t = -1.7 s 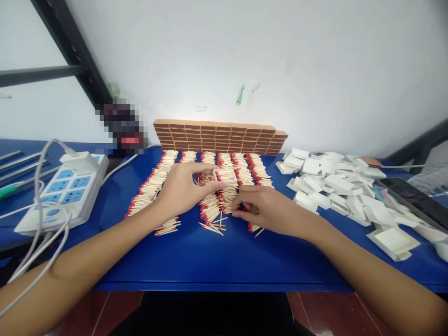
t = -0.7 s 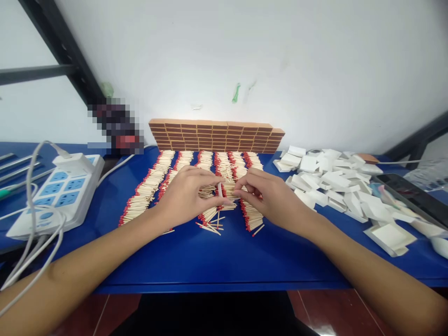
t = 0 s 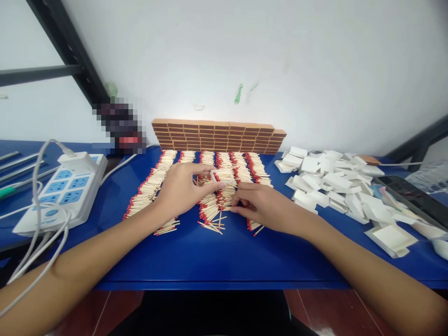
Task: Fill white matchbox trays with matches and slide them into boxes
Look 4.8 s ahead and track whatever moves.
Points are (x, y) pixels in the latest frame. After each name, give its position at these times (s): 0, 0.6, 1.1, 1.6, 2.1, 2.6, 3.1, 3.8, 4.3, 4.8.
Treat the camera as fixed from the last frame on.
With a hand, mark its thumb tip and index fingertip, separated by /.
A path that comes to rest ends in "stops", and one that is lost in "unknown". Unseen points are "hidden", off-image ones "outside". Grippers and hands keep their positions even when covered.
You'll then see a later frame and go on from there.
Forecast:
white matchbox tray: (222, 176) (222, 179) (222, 179) (222, 179) (229, 189) (232, 192) (231, 190) (230, 189) (223, 176) (223, 175)
left hand: (227, 184)/(216, 171) (226, 185)/(216, 174) (226, 186)/(216, 175) (225, 186)/(216, 175) (234, 202)/(227, 186) (239, 208)/(234, 189) (238, 204)/(231, 193) (239, 204)/(231, 189) (230, 185)/(218, 176) (226, 183)/(217, 171)
right hand: (233, 208)/(236, 210) (235, 207)/(237, 210) (234, 208)/(236, 209) (235, 207)/(237, 211) (241, 185)/(243, 187) (239, 190)/(239, 191) (238, 193)/(235, 194) (240, 194)/(235, 195) (239, 193)/(240, 195) (234, 208)/(234, 212)

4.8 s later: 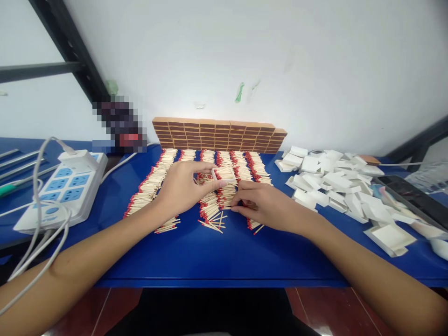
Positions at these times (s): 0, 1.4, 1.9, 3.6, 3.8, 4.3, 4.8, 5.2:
white matchbox tray: (224, 174) (231, 188) (233, 191) (217, 164) (217, 163) (219, 167) stops
orange matchbox sleeve: (281, 132) (281, 132) (281, 132) (288, 119) (241, 156) (240, 159) (239, 161) (236, 163)
left hand: (227, 182)/(217, 169) (239, 202)/(233, 185) (238, 206)/(236, 187) (219, 170)/(209, 162) (218, 170)/(208, 161) (219, 172)/(210, 161) (218, 173)/(210, 162) (221, 177)/(212, 163)
right hand: (234, 207)/(234, 210) (242, 188)/(238, 189) (240, 189)/(241, 190) (289, 117)/(288, 131) (250, 146)/(257, 163) (247, 151)/(252, 170) (245, 154)/(249, 174) (243, 157)/(246, 175)

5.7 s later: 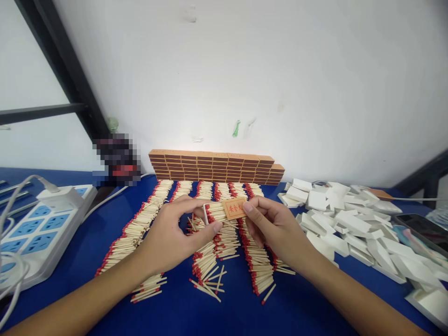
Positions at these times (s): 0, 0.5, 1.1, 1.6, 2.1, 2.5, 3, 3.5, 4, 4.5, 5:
orange matchbox sleeve: (234, 208) (234, 210) (233, 211) (223, 217) (223, 220) (216, 210) (216, 211) (220, 213) (223, 224) (301, 180) (291, 180)
left hand: (220, 221)/(214, 212) (213, 212)/(214, 207) (217, 210)/(219, 206) (222, 215)/(225, 200) (225, 219)/(225, 202) (220, 209)/(215, 200) (220, 211)/(215, 201) (221, 213)/(218, 204) (227, 221)/(221, 206) (223, 218)/(219, 211) (222, 218)/(219, 211)
right hand: (243, 203)/(249, 223) (242, 204)/(248, 223) (242, 205)/(244, 210) (232, 226)/(221, 204) (236, 225)/(224, 206) (297, 172)/(295, 173) (300, 193)/(293, 194) (289, 188)/(285, 190) (227, 237)/(221, 214) (298, 182)/(303, 178) (293, 184)/(294, 179)

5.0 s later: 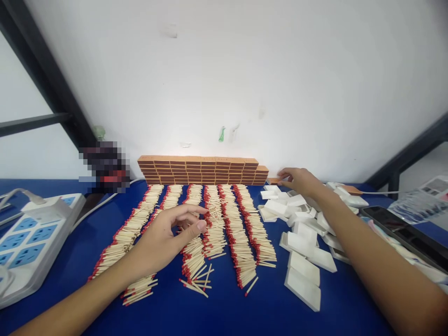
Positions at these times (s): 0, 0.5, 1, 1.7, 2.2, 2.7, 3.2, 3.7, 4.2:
orange matchbox sleeve: (262, 168) (262, 168) (262, 168) (277, 160) (208, 217) (205, 224) outside (176, 330) (168, 300)
left hand: (207, 221)/(206, 214) (207, 222)/(207, 217) (206, 223)/(207, 222) (202, 216)/(202, 211) (206, 228)/(202, 209) (207, 234)/(204, 215) outside/(170, 328) outside/(174, 318) (151, 329)/(165, 288)
right hand: (277, 183)/(278, 179) (272, 177)/(274, 178) (263, 173)/(263, 170) (278, 162)/(287, 159) (213, 228)/(220, 210) (217, 229)/(220, 210) (215, 274)/(220, 261) (204, 281)/(207, 279) (274, 213)/(282, 208)

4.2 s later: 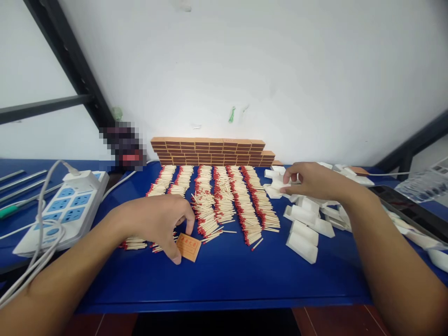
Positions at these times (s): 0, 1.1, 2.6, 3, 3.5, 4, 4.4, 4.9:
white matchbox tray: (281, 185) (224, 212) (214, 195) (214, 197) (220, 202) (219, 195) stops
left hand: (177, 264)/(184, 240) (222, 221)/(225, 201) (212, 203)/(211, 189) (212, 205)/(211, 189) (224, 213)/(221, 196) (220, 205)/(216, 188) stops
right hand: (279, 188)/(286, 184) (226, 203)/(226, 206) (230, 221)/(232, 224) (231, 213)/(236, 217) (228, 204)/(230, 205) (224, 221)/(225, 221) (212, 242)/(212, 242) (220, 239)/(219, 241)

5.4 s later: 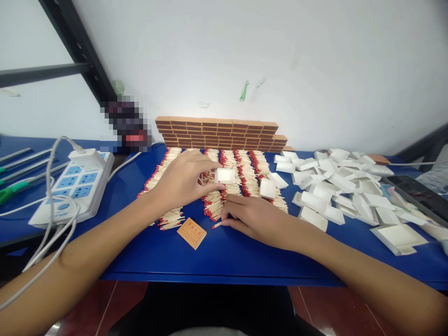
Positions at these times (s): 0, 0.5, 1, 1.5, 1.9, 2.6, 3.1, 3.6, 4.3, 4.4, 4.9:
white matchbox tray: (225, 175) (229, 180) (227, 173) (227, 174) (227, 174) (224, 178) (230, 185) (226, 173) stops
red-tipped match: (219, 224) (234, 181) hidden hidden hidden hidden hidden hidden hidden hidden hidden
left hand: (225, 187)/(221, 170) (232, 195)/(226, 174) (230, 185)/(222, 169) (228, 184)/(221, 168) (228, 184)/(222, 168) (224, 188)/(221, 172) (235, 196)/(230, 177) (227, 180)/(220, 168) stops
right hand: (223, 220)/(226, 222) (241, 180)/(243, 182) (232, 199)/(231, 198) (225, 215)/(225, 215) (228, 215)/(230, 216) (239, 186)/(240, 188) (241, 181)/(241, 183) (228, 210)/(227, 213) stops

